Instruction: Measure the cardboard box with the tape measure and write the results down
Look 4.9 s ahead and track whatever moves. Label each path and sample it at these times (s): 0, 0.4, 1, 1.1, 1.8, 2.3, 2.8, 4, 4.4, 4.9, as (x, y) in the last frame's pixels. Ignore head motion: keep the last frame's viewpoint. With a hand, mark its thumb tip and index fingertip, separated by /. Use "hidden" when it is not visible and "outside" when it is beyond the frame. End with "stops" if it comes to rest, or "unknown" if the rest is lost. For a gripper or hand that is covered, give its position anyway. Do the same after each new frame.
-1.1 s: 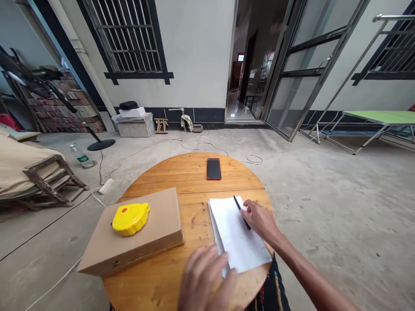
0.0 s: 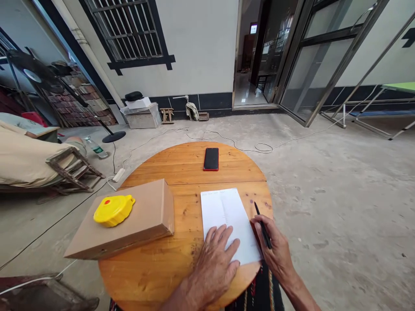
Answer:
white paper sheets: (228, 225) (223, 234) (219, 237) stops
black pen: (263, 225) (256, 237) (274, 238) (271, 233) (247, 199) (242, 199) stops
left hand: (240, 263)/(241, 243) (225, 274)/(235, 254) (220, 267)/(228, 249) (221, 262)/(229, 245) (231, 241)/(231, 224) (232, 235)/(228, 212) stops
right hand: (257, 225)/(254, 219) (250, 237)/(245, 229) (263, 228)/(256, 218) (262, 224)/(254, 215) (232, 193)/(232, 199) (228, 194)/(228, 199) stops

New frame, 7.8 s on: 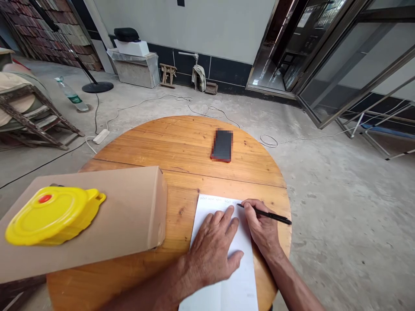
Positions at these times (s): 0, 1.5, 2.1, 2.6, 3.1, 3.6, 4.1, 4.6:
black pen: (265, 213) (267, 214) (266, 213) (266, 213) (266, 212) (267, 211) (267, 211) (306, 265)
left hand: (240, 253)/(239, 222) (239, 253)/(239, 223) (238, 252)/(239, 222) (238, 253)/(239, 223) (237, 252)/(239, 223) (239, 257)/(239, 225) (197, 297)/(211, 266) (209, 307)/(215, 275)

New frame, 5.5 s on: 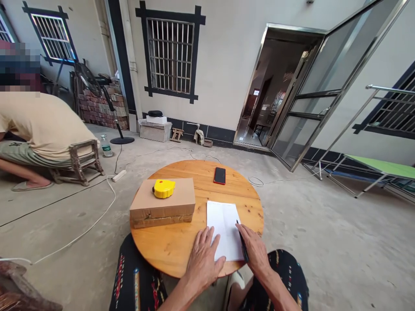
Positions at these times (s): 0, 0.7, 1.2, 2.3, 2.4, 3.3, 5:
yellow tape measure: (164, 187) (164, 187) (164, 187) (164, 187) (164, 187) (164, 187) (210, 190)
brown cardboard box: (163, 201) (163, 201) (163, 201) (163, 201) (163, 201) (163, 201) (168, 219)
black pen: (243, 242) (226, 219) (228, 213) (226, 208) (226, 208) (226, 208) hidden
left hand: (222, 257)/(220, 236) (217, 256)/(220, 234) (218, 255)/(221, 234) (220, 249)/(219, 229) (220, 250)/(219, 230) (204, 252)/(205, 234) (138, 236)/(125, 228)
right hand: (246, 241)/(236, 226) (231, 231)/(221, 220) (225, 229)/(220, 221) (226, 226)/(221, 219) (225, 227)/(219, 220) (225, 224)/(218, 218) (210, 189)/(204, 186)

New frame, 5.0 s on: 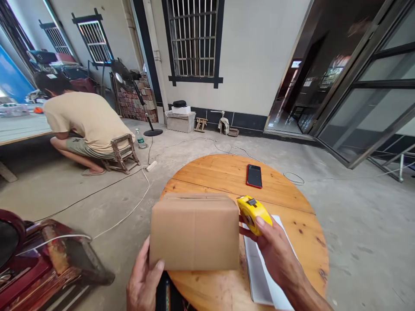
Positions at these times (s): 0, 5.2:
yellow tape measure: (254, 214) (295, 251)
brown cardboard box: (195, 233) (201, 218)
left hand: (161, 259)/(149, 241) (177, 239)/(155, 223)
right hand: (256, 216)/(244, 205) (305, 246)/(278, 219)

